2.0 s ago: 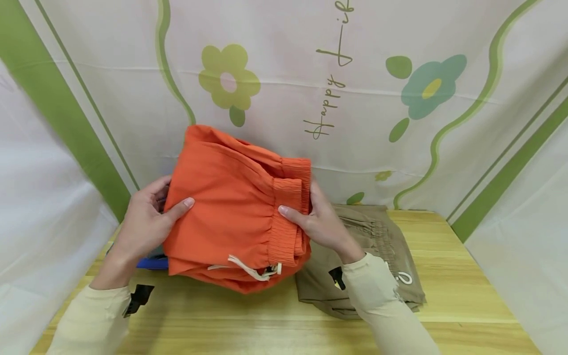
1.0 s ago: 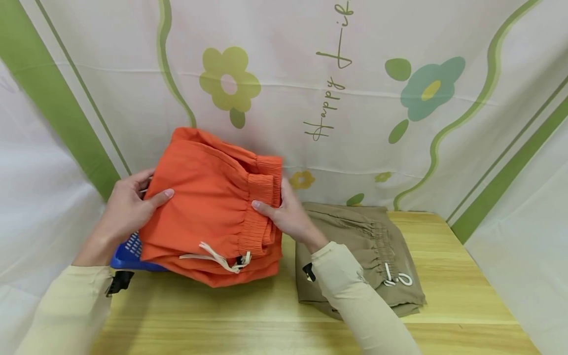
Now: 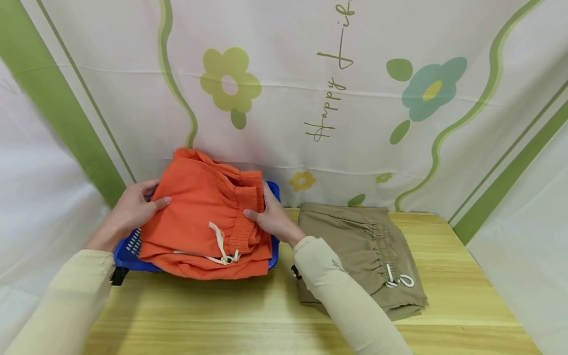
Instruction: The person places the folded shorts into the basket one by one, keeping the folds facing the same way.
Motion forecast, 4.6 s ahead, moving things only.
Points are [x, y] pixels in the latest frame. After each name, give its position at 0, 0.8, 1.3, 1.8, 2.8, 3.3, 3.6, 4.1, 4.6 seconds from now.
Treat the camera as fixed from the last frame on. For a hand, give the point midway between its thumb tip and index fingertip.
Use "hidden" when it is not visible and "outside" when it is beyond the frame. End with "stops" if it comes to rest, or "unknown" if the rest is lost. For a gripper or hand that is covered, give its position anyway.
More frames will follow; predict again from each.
left hand: [166, 188] [164, 201] [162, 212] [158, 217] [188, 222] [188, 231] [186, 235] stops
right hand: [247, 192] [244, 199] [247, 202] [239, 215] [219, 223] [219, 231] [222, 232] unknown

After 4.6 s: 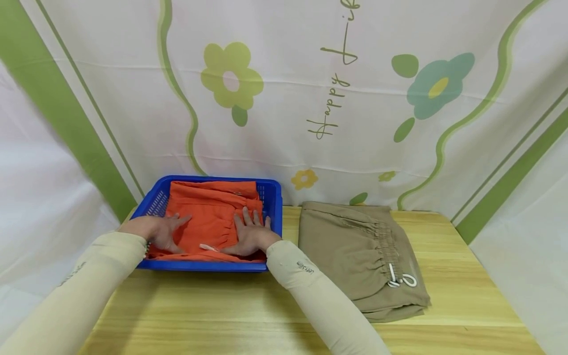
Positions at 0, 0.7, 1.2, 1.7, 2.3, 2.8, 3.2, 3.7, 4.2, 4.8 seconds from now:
left hand: [185, 237] [189, 233] [195, 220] [208, 220] [229, 222] [254, 228] [272, 232] [290, 241] [307, 251] [322, 264]

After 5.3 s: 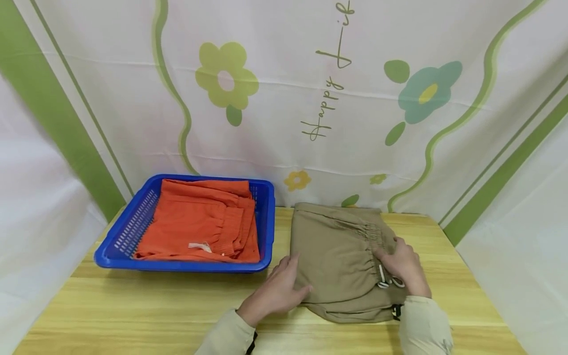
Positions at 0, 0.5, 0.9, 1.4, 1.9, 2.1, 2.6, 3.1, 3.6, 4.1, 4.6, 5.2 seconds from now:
khaki shorts: [349, 262] [349, 262] [348, 266] [344, 278] [342, 280] [343, 286] [340, 286] [340, 282] [343, 267] [339, 248] [332, 240] [324, 238]
left hand: [307, 270] [307, 272] [306, 271] [301, 270] [300, 264] [305, 269] [307, 278] [307, 270] [313, 261] [309, 251] [296, 241] [283, 237]
right hand: [388, 242] [387, 247] [384, 251] [375, 267] [374, 263] [373, 260] [365, 247] [359, 256] [366, 250] [370, 239] [365, 235] [357, 236]

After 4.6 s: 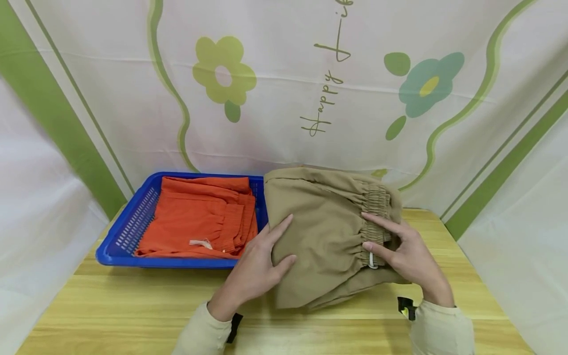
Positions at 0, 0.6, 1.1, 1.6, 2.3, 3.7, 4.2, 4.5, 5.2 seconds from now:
khaki shorts: [332, 236] [323, 234] [316, 229] [308, 230] [276, 220] [218, 209] [205, 212] [198, 212] [195, 213]
left hand: [296, 238] [283, 233] [273, 229] [266, 228] [227, 214] [176, 191] [166, 192] [163, 194] [162, 200]
right hand: [365, 231] [357, 232] [351, 232] [344, 234] [314, 222] [252, 201] [240, 204] [234, 207] [230, 212]

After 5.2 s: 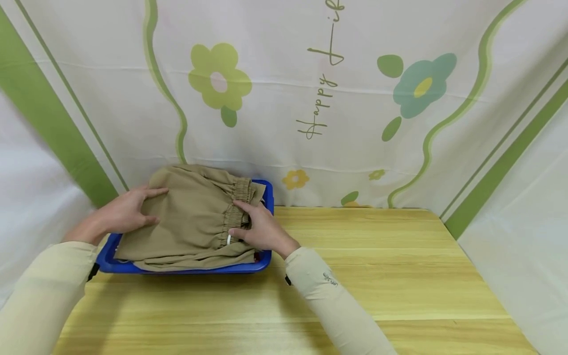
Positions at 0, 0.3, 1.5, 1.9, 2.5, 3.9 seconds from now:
khaki shorts: [193, 218] [195, 219] [198, 218] [197, 219] [199, 220] [205, 224]
left hand: [160, 205] [160, 211] [162, 226] [158, 223] [181, 221] [184, 229]
right hand: [228, 216] [227, 219] [228, 222] [229, 220] [219, 230] [222, 234]

